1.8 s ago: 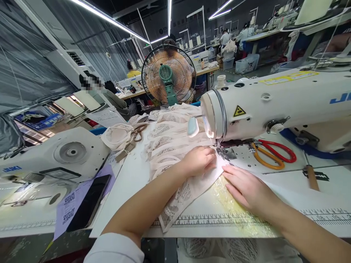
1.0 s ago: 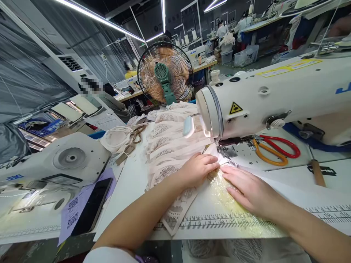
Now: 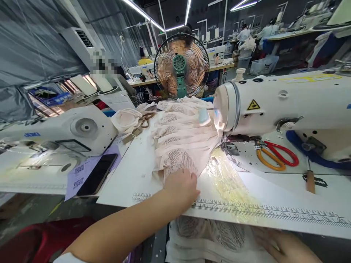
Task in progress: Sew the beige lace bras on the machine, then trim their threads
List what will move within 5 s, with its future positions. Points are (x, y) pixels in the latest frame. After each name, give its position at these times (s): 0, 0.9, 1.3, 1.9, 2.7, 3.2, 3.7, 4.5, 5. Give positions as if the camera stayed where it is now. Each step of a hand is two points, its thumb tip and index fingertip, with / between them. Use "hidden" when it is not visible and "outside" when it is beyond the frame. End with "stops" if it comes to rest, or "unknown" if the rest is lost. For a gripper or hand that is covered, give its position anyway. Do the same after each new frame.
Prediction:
beige lace bra: (213, 235) outside (218, 245) (184, 179) (186, 174) (187, 177) (188, 175) (188, 172) (189, 172)
left hand: (196, 186)/(192, 178) outside/(225, 258) (180, 249)/(183, 221) (164, 167)/(165, 172) (228, 168)/(221, 161) (220, 163)/(218, 159) (222, 172)/(221, 170) (218, 166)/(220, 163) (215, 155)/(216, 153)

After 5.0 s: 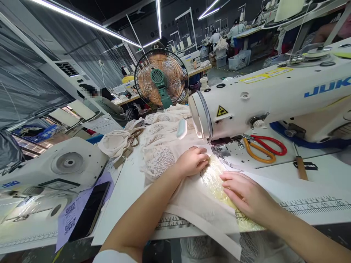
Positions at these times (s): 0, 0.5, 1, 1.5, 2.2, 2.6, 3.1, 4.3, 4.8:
beige lace bra: (185, 186) (182, 191) (183, 187) (175, 192) (188, 191) (182, 200) (183, 201) (185, 194) (184, 193)
left hand: (207, 162)/(208, 160) (201, 168)/(202, 161) (157, 183)/(164, 171) (154, 163)/(154, 167) (202, 147)/(201, 146) (215, 177)/(214, 165) (217, 175)/(212, 166) (218, 173)/(213, 159) (216, 170)/(213, 157)
right hand: (228, 188)/(222, 192) (215, 235)/(208, 219) (233, 213)/(230, 222) (230, 173)/(223, 177) (210, 183)/(203, 173) (218, 189)/(209, 179) (225, 193)/(215, 182) (227, 187)/(219, 178) (226, 186)/(218, 177)

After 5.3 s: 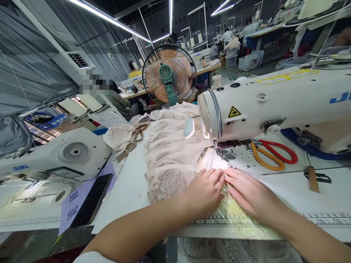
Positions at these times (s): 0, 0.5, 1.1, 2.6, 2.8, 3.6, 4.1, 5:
beige lace bra: (178, 186) (174, 177) (172, 174) (157, 184) (157, 184) (157, 184) hidden hidden
beige lace bra: (217, 250) (217, 250) (217, 250) outside (233, 258) (184, 184) (186, 188) (184, 185)
left hand: (224, 194)/(226, 178) (213, 170)/(218, 168) (197, 186)/(193, 187) outside/(213, 240) outside/(173, 243) (223, 176)/(221, 174) (226, 175)/(219, 164) (219, 170)/(216, 163)
right hand: (232, 188)/(221, 177) (233, 186)/(225, 182) outside unknown

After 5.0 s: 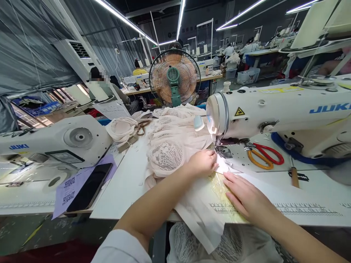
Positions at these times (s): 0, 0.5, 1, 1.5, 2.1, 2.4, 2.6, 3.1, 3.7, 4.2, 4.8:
beige lace bra: (184, 178) (183, 177) (183, 176) (182, 174) (181, 172) (180, 171) (182, 174) (181, 176) (194, 175) (190, 185) (192, 182)
left hand: (218, 165)/(215, 159) (216, 175)/(216, 174) (215, 171)/(218, 168) (213, 163)/(213, 162) (208, 159)/(206, 155) (177, 167)/(184, 156) (156, 172)/(163, 163) (159, 156)/(159, 161) unknown
right hand: (229, 192)/(221, 182) (224, 187)/(216, 179) (228, 185)/(220, 179) (229, 185)/(220, 180) (200, 223)/(197, 200) (206, 217)/(198, 210) (235, 207)/(228, 214) (232, 173)/(226, 176) (208, 178)/(205, 168) (213, 180)/(208, 173) (223, 182)/(215, 170)

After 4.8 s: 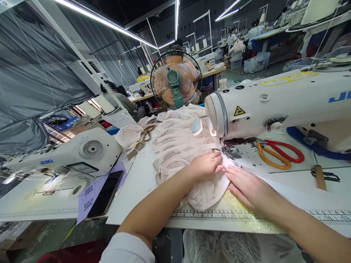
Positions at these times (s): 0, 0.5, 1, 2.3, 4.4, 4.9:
beige lace bra: (199, 187) (199, 184) (191, 171) (182, 154) (169, 167) (169, 167)
beige lace bra: (222, 247) (222, 247) (222, 247) (222, 247) outside outside
left hand: (223, 167)/(222, 159) (223, 168)/(222, 158) (226, 177)/(222, 176) (216, 162)/(221, 161) outside outside/(232, 255)
right hand: (231, 186)/(222, 174) (233, 184)/(225, 175) (235, 182)/(224, 172) (244, 169)/(238, 173) (279, 253)/(272, 245) outside

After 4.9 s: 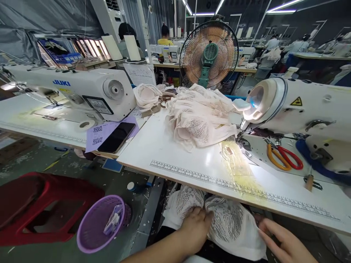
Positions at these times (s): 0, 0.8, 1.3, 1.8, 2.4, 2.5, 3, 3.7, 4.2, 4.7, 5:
beige lace bra: (214, 219) (206, 155) (200, 142) (203, 148) (206, 150) (207, 150) (206, 148) (210, 148) (210, 148) (207, 148) (206, 147)
left hand: (208, 242)/(212, 213) (195, 145)/(191, 147) (188, 126)/(185, 124) (220, 140)/(224, 142) (239, 154)/(234, 150) (239, 153)/(234, 148) (238, 150)/(235, 146) (230, 157)/(238, 154) (227, 152)/(235, 151) (226, 143)/(230, 144) (226, 140)/(229, 141)
right hand: (258, 231)/(262, 243) (243, 168)/(237, 168) (233, 157)/(228, 157) (226, 156)/(223, 152) (242, 173)/(236, 164) (241, 173)/(235, 164) (238, 171)/(233, 162) (235, 165)/(229, 158) (247, 172)/(239, 164) (248, 170)/(241, 165) (247, 175)/(240, 169)

